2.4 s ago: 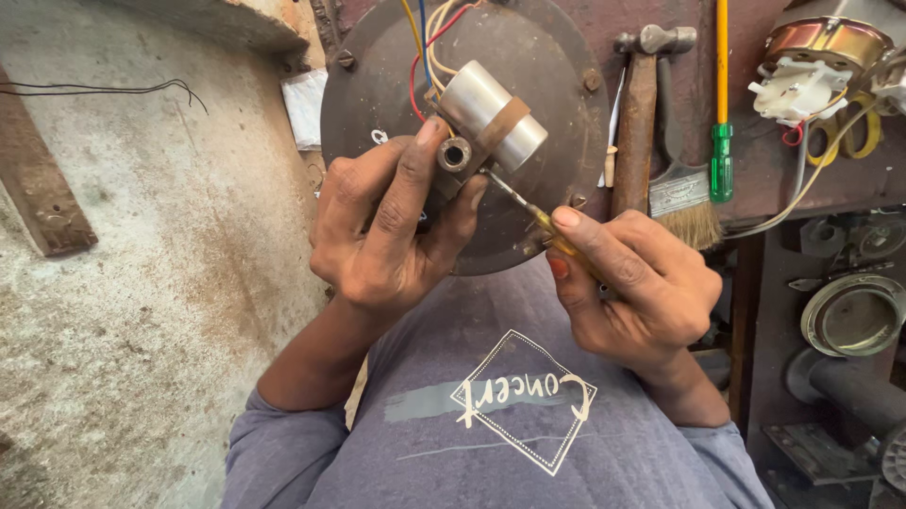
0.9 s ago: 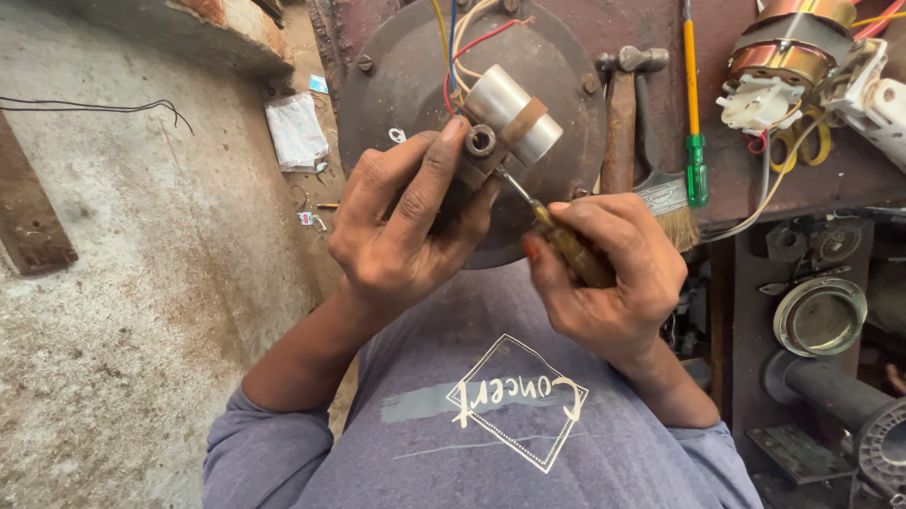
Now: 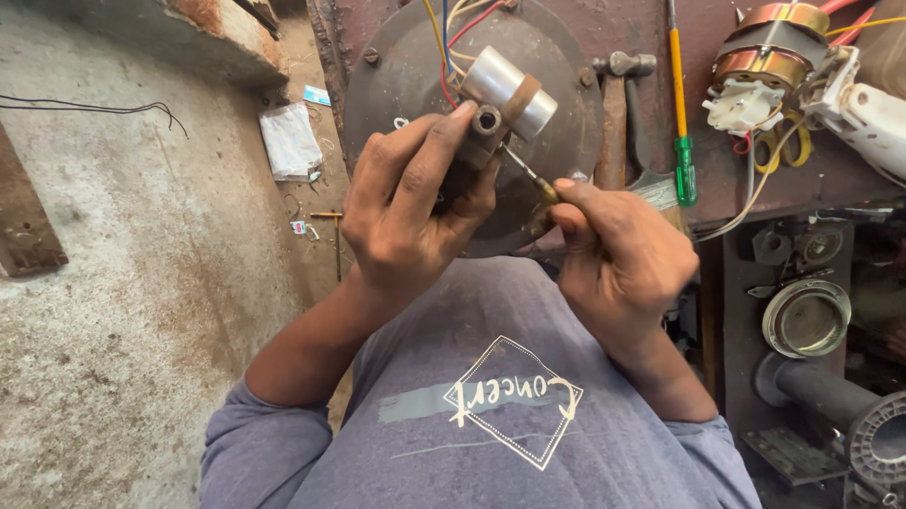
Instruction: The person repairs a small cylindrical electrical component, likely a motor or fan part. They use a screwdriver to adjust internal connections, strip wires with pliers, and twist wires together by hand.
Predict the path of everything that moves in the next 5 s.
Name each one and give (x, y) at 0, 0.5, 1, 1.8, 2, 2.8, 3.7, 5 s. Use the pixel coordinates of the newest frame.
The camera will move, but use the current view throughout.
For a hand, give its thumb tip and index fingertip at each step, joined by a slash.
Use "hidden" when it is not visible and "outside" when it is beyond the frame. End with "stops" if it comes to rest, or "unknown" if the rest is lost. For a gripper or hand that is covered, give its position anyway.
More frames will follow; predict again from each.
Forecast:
small screwdriver with translucent yellow handle: (548, 191) (544, 181) (545, 173) (549, 181) (550, 177) (554, 167) (545, 174) (542, 143)
round dark ceiling fan motor with silver capacitor: (476, 119) (469, 118) (469, 123) (476, 144) (476, 133) (476, 136) (476, 144) (466, 114)
left hand: (492, 152)/(460, 109) (489, 145)/(457, 100) (494, 143)/(463, 93) (492, 149)/(464, 100) (491, 151)/(462, 100) (499, 145)/(479, 88) (499, 150)/(479, 97) (491, 128)/(467, 67)
right hand: (547, 202)/(563, 183) (537, 196)/(562, 172) (544, 189)/(561, 170) (549, 198)/(568, 174) (554, 203)/(565, 164) (554, 194)/(570, 167) (552, 207)/(549, 151) (555, 173)/(554, 128)

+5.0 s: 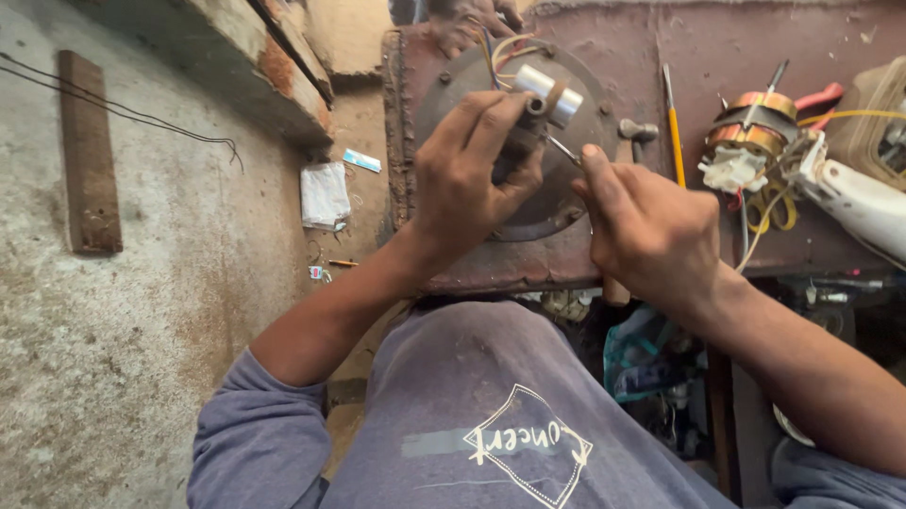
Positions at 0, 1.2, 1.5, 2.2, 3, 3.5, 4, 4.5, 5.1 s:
small screwdriver with translucent yellow handle: (576, 160) (567, 161) (569, 158) (563, 153) (582, 148) (595, 175) (606, 184) (612, 183) hidden
round dark ceiling fan motor with silver capacitor: (517, 134) (511, 131) (511, 132) (509, 128) (511, 124) (505, 137) (509, 155) (529, 163) (537, 142)
red, yellow, blue and white motor lead wires: (501, 59) (501, 59) (501, 59) (501, 59) (501, 59) (495, 109) (489, 154) (495, 182) (483, 171)
left hand: (534, 149)/(522, 97) (522, 142)/(511, 94) (523, 139)/(512, 95) (529, 136)/(517, 89) (530, 142)/(518, 87) (513, 158)/(525, 71) (478, 176)/(472, 103) (449, 211)/(450, 186) (457, 220)/(457, 195)
right hand: (585, 186)/(588, 146) (573, 169)/(582, 149) (569, 176)/(581, 159) (564, 172)/(574, 159) (608, 161)/(580, 178) (555, 200)/(570, 195) (567, 219)/(579, 204) (605, 206)/(620, 184) (548, 208)/(562, 196)

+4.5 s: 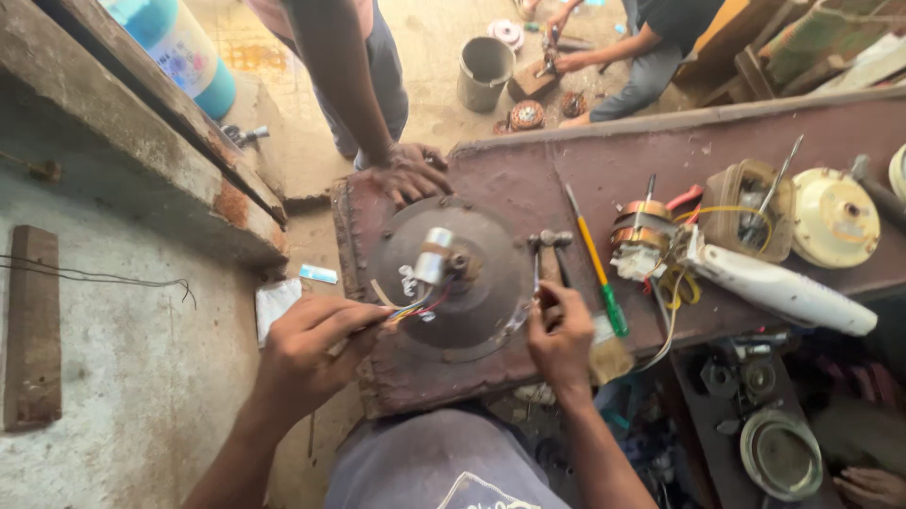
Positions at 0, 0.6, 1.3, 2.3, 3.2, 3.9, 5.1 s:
round dark ceiling fan motor with silver capacitor: (453, 277) (452, 264) (473, 256) (456, 253) (460, 251) (453, 250) (454, 242)
red, yellow, blue and white motor lead wires: (411, 308) (418, 316) (454, 308) (471, 299) (471, 308) (466, 297) (517, 288)
left hand: (383, 326)/(381, 306) (388, 336)/(383, 317) (454, 351)/(442, 282) (449, 300)/(450, 287) (465, 296)/(473, 282) (449, 306)/(457, 291) (499, 303)/(502, 283)
right hand: (534, 300)/(543, 281) (468, 317)/(475, 309) (486, 295)/(491, 291) (471, 309)/(488, 296) (465, 309)/(477, 300) (478, 279)/(492, 269) (544, 285)/(538, 314)

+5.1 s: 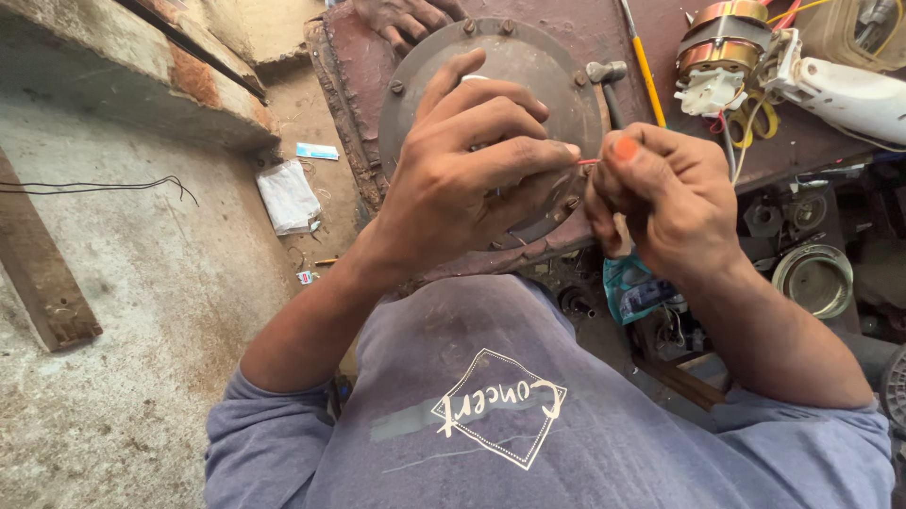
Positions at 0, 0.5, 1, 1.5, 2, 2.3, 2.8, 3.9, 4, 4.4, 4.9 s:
round dark ceiling fan motor with silver capacitor: (495, 113) (495, 113) (495, 113) (495, 113) (495, 113) (495, 113) (495, 113) (536, 130) (541, 126) (538, 127) (525, 121)
red, yellow, blue and white motor lead wires: (583, 161) (587, 166) (587, 176) (593, 173) (587, 187) (584, 196) (509, 189) (526, 176) (529, 181) (512, 180) (490, 175)
left hand: (564, 184)/(568, 158) (558, 185)/(565, 162) (556, 188)/(562, 171) (566, 188)/(568, 164) (564, 198)/(564, 175) (571, 201)/(566, 179) (452, 187)/(429, 156) (512, 102)/(489, 53) (533, 109)/(520, 65) (507, 117)/(471, 78) (403, 194)/(382, 166)
right hand: (624, 151)/(609, 190) (625, 151)/(610, 164) (631, 160)/(616, 180) (608, 164)/(628, 154) (606, 190)/(613, 156) (602, 201)/(607, 185) (532, 232)/(560, 202) (530, 186)/(545, 167) (527, 186)/(542, 171) (514, 197)/(544, 166) (509, 200)/(529, 180)

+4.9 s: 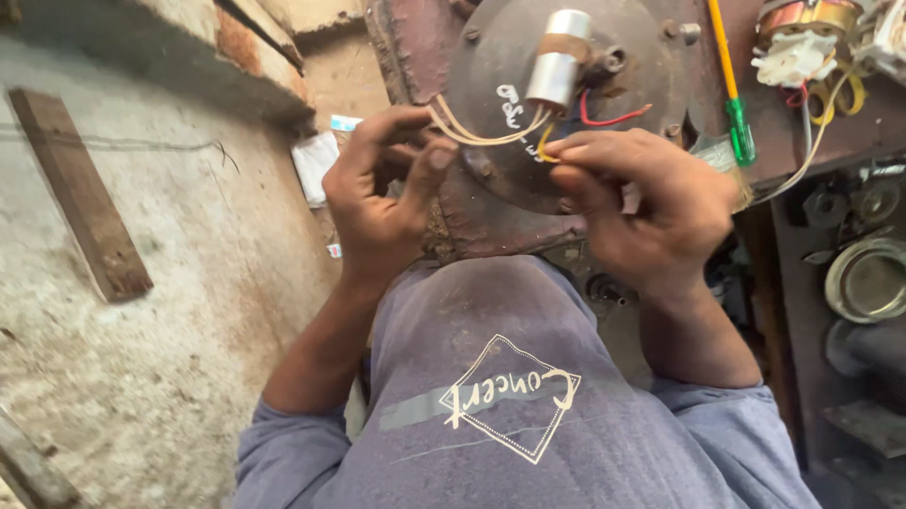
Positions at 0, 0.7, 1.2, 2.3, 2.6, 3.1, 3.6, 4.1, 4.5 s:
red, yellow, blue and white motor lead wires: (538, 139) (563, 155) (636, 138) (640, 141) (627, 144) (620, 157) (599, 174) (613, 151) (614, 175)
left hand: (441, 154)/(421, 123) (550, 121)/(541, 90) (599, 147)/(606, 116) (620, 164)/(627, 125) (624, 157)/(625, 122) (605, 171)/(621, 121) (610, 159)/(629, 118) (611, 181)/(630, 118) (609, 187)/(645, 117)
right hand: (558, 166)/(583, 145) (582, 190)/(603, 138) (679, 138)/(665, 136) (652, 165)/(688, 151) (585, 195)/(626, 169) (627, 186)/(666, 155) (572, 218)/(635, 169) (623, 152)/(652, 143) (616, 173)/(644, 163)

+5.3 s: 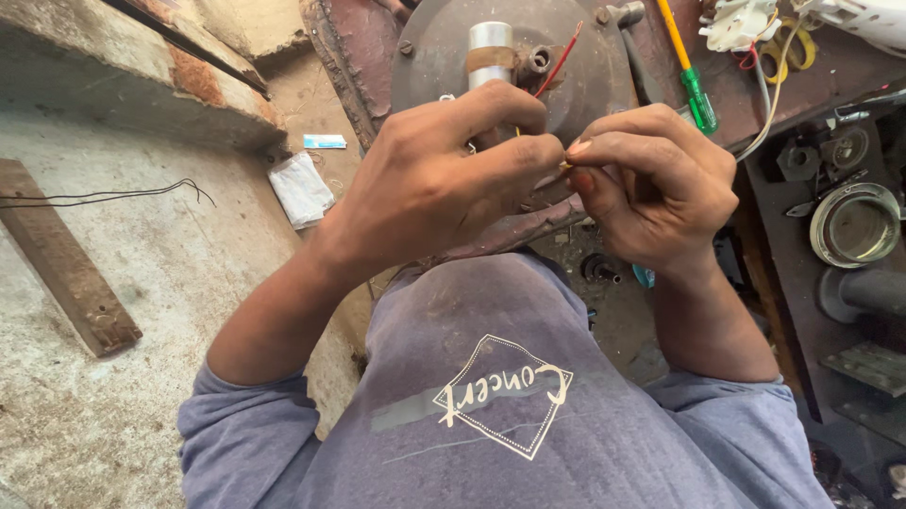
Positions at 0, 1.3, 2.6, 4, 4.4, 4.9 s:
red, yellow, blue and white motor lead wires: (563, 165) (570, 176) (571, 167) (564, 165) (554, 164) (520, 148)
left hand: (547, 182)/(542, 154) (549, 194)/(565, 159) (548, 189)/(565, 149) (544, 184)/(553, 145) (539, 175)/(549, 139) (476, 177)/(453, 152)
right hand: (568, 161)/(586, 143) (571, 170)/(592, 156) (588, 168)/(585, 158) (613, 161)/(585, 188) (547, 211)/(587, 175) (530, 197)/(551, 186)

